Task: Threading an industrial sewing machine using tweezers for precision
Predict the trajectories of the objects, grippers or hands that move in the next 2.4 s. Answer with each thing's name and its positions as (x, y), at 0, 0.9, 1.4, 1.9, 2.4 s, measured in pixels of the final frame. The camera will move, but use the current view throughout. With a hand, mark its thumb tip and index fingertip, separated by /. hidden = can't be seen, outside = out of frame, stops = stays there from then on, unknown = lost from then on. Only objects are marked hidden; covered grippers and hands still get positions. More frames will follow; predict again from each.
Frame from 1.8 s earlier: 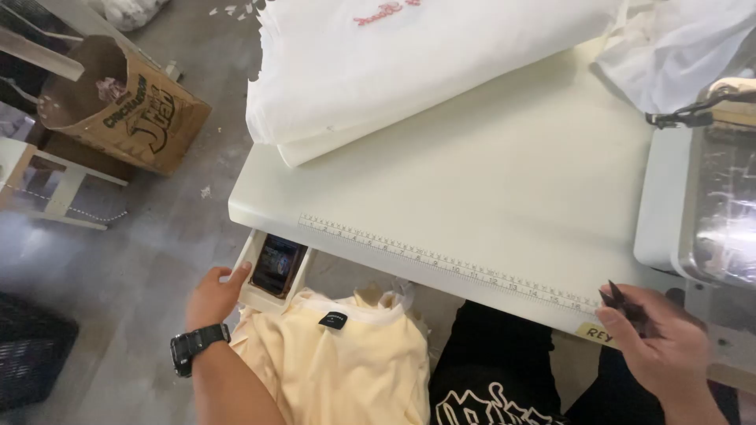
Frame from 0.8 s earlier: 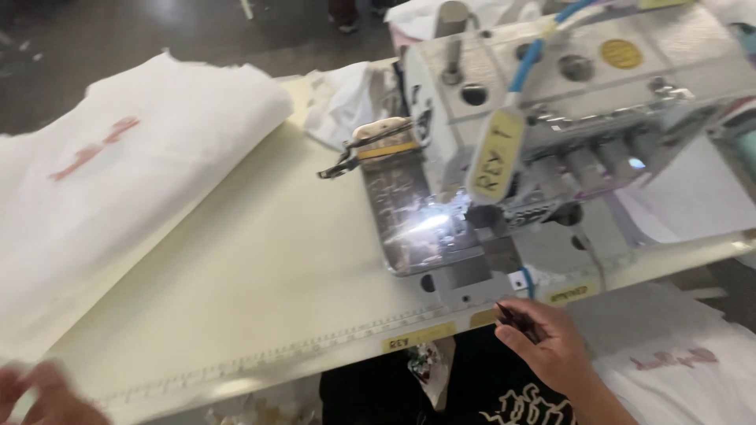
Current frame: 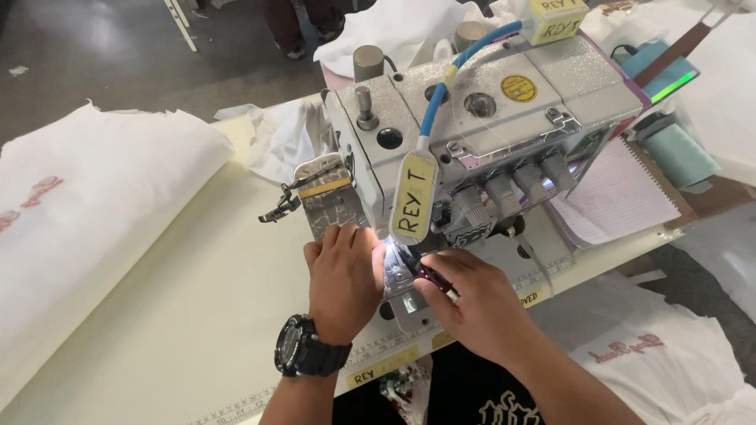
dark red thread snips: (430, 275) (414, 310) (424, 272) stops
left hand: (375, 249)/(368, 262) (359, 241)/(361, 236) (378, 264)/(359, 250) (369, 263)/(351, 247) (369, 263)/(352, 248)
right hand: (419, 283)/(424, 262) (394, 319)/(388, 299) (415, 277)/(414, 263) stops

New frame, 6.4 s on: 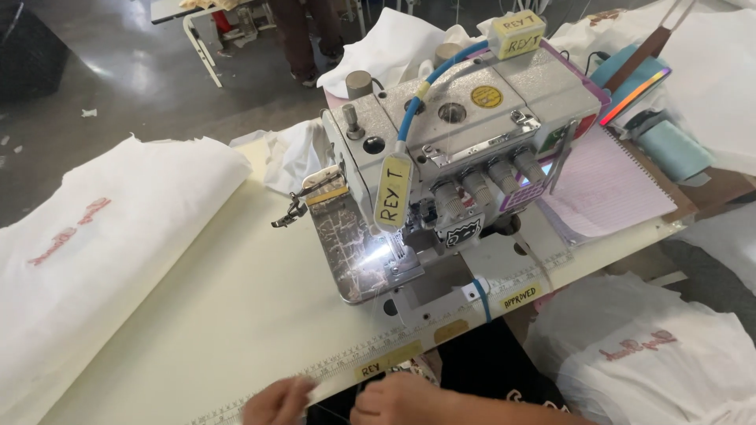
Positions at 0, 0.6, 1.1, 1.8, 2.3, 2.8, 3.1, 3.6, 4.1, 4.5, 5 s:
dark red thread snips: hidden (422, 322) (388, 331) (400, 326) (436, 333) (480, 271) (474, 277) (477, 275) (454, 310) (509, 277) (511, 280)
white sewing thread: (333, 396) (382, 317) (381, 312) (382, 304) (385, 292) (423, 299) (388, 282) stops
left hand: (332, 367)/(340, 366) (374, 340)/(386, 345) (375, 345)/(385, 353) (384, 348)/(384, 353) (376, 351)/(378, 356) (409, 319)/(412, 318) (379, 359)/(354, 330) (479, 315)/(443, 282) (438, 358)/(410, 321) (471, 298)/(466, 291) (414, 338)/(409, 313)
right hand: (360, 420)/(360, 418) (421, 335)/(408, 327) (383, 339)/(374, 327) (389, 343)/(382, 332) (412, 352)/(409, 358) (463, 266)/(459, 262) (479, 277)/(464, 260) (475, 276)/(467, 260) (464, 307)/(450, 288) (491, 274)/(489, 264) (493, 284)/(492, 271)

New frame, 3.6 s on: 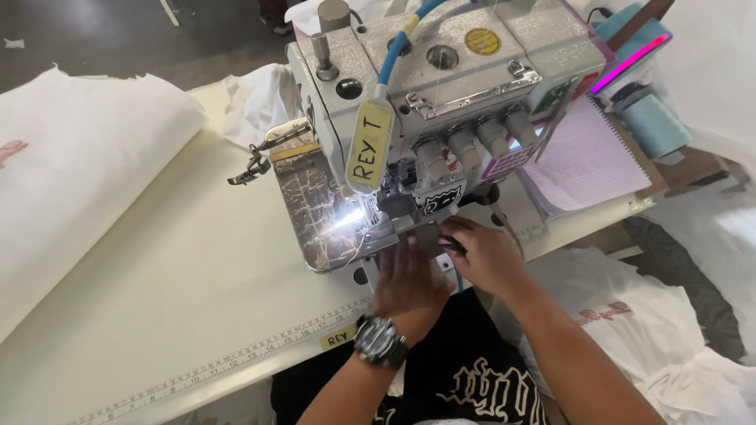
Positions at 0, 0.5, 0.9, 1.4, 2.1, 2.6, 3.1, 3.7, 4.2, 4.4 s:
dark red thread snips: (452, 244) (427, 279) (487, 248) (488, 251) (512, 263) (439, 272) (368, 301) (406, 292) (425, 272) (424, 258)
left hand: (453, 285)/(418, 250) (408, 328)/(381, 290) (445, 267)/(440, 261) (384, 307)/(381, 282) (440, 305)/(429, 278) (346, 269)/(345, 252) (292, 315)/(286, 298) (335, 320)/(320, 298) stops
right hand: (450, 245)/(443, 228) (437, 276)/(424, 256) (469, 244)/(467, 233) (470, 254)/(469, 240) (491, 265)/(488, 247) (413, 271)/(411, 262) (365, 305)/(368, 290) (398, 281)/(411, 282) (413, 269)/(407, 244) (438, 266)/(414, 245)

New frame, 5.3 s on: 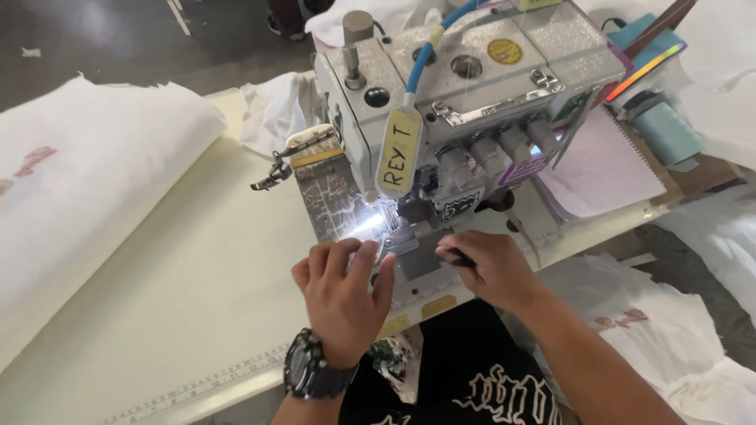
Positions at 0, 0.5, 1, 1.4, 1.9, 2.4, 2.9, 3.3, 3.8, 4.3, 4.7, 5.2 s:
dark red thread snips: (458, 257) (402, 244) (396, 251) (423, 267) (442, 273) (432, 276) (451, 277) (484, 251) (444, 298) (442, 301) (453, 296) (481, 273)
white sewing thread: (383, 244) (378, 232) (361, 238) (376, 236) (407, 253) (398, 254) (415, 269) (444, 247) (452, 236) (451, 225) (444, 228) (416, 224)
left hand: (393, 258)/(377, 249) (378, 240)/(379, 248) (353, 246)/(354, 258) (322, 224)/(315, 214) (380, 210)/(372, 214) (342, 234)/(330, 216) (414, 278)/(414, 261) (434, 260)/(428, 264) (441, 245)/(436, 257) (443, 241)/(438, 253) (435, 241)/(432, 248) (403, 236)/(405, 242)
right hand: (453, 263)/(440, 246) (419, 246)/(386, 215) (409, 248)/(380, 215) (412, 254)/(405, 247) (424, 260)/(420, 255) (409, 266)/(401, 263) (420, 284)/(427, 296) (464, 243)/(461, 259) (441, 267)/(421, 280) (433, 272)/(416, 266) (438, 264)/(427, 261) (480, 249)/(465, 242)

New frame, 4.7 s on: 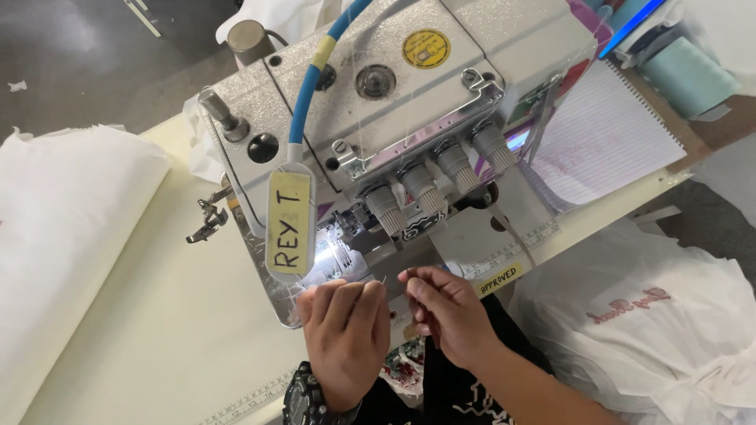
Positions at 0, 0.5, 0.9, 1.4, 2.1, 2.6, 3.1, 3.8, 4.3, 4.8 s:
dark red thread snips: (430, 321) (460, 290) (477, 272) (476, 268) (475, 267) (476, 266) (480, 270) (480, 272) (480, 270) (483, 276)
white sewing thread: (384, 281) (354, 279) hidden hidden hidden hidden hidden hidden hidden hidden
left hand: (384, 287)/(382, 294) (347, 283)/(349, 291) (331, 261)/(313, 240) (332, 253)/(321, 245) (333, 247)/(325, 262) (336, 264)/(321, 263) (294, 242)/(279, 204) (332, 241)/(298, 214) (318, 247)/(292, 206) (315, 248)/(253, 179)
right hand: (411, 287)/(399, 283) (456, 264)/(441, 254) (476, 251)/(460, 242) (478, 247)/(462, 241) (476, 247)/(462, 241) (477, 247)/(464, 241) (479, 248)/(465, 243) (478, 249)/(465, 242) (479, 250)/(464, 245) (481, 253)/(466, 248)

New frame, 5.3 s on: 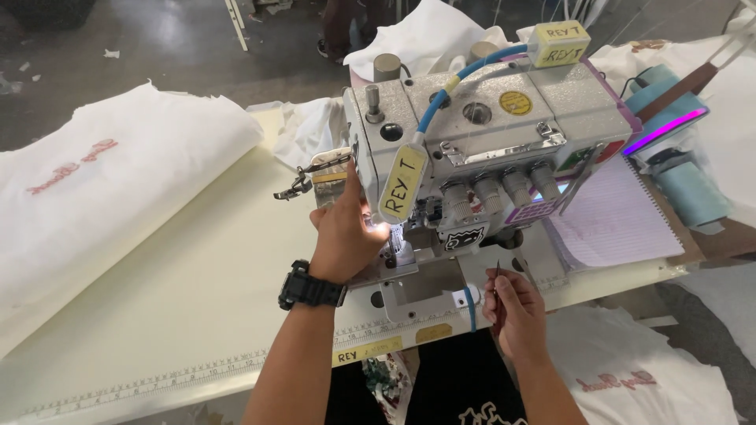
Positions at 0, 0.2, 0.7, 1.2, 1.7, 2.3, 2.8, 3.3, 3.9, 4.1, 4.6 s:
dark red thread snips: (499, 300) (498, 302) (496, 300) (498, 300) (496, 302) (367, 265) (392, 299) (444, 297) (481, 308) (480, 318) (461, 331)
white sewing thread: hidden hidden hidden hidden (363, 244) (346, 258) (375, 268) (414, 277) (449, 293) (455, 292) (452, 280)
left hand: (383, 229)/(348, 160) (393, 229)/(349, 161) (394, 232)/(351, 160) (387, 228)/(351, 161) (340, 229)/(323, 170) (331, 266)/(320, 210) (314, 246)/(318, 206) (404, 276)/(415, 271) (448, 304)/(444, 304) (450, 303)/(447, 304) (456, 289)/(452, 287)
right hand: (501, 280)/(490, 275) (501, 281)/(489, 276) (499, 281)/(487, 275) (500, 281)/(487, 275) (499, 281)/(486, 275) (376, 268)/(358, 232) (383, 293)/(376, 279) (420, 292)/(409, 294) (470, 288)/(460, 290) (482, 298)/(465, 294) (456, 304)/(435, 303)

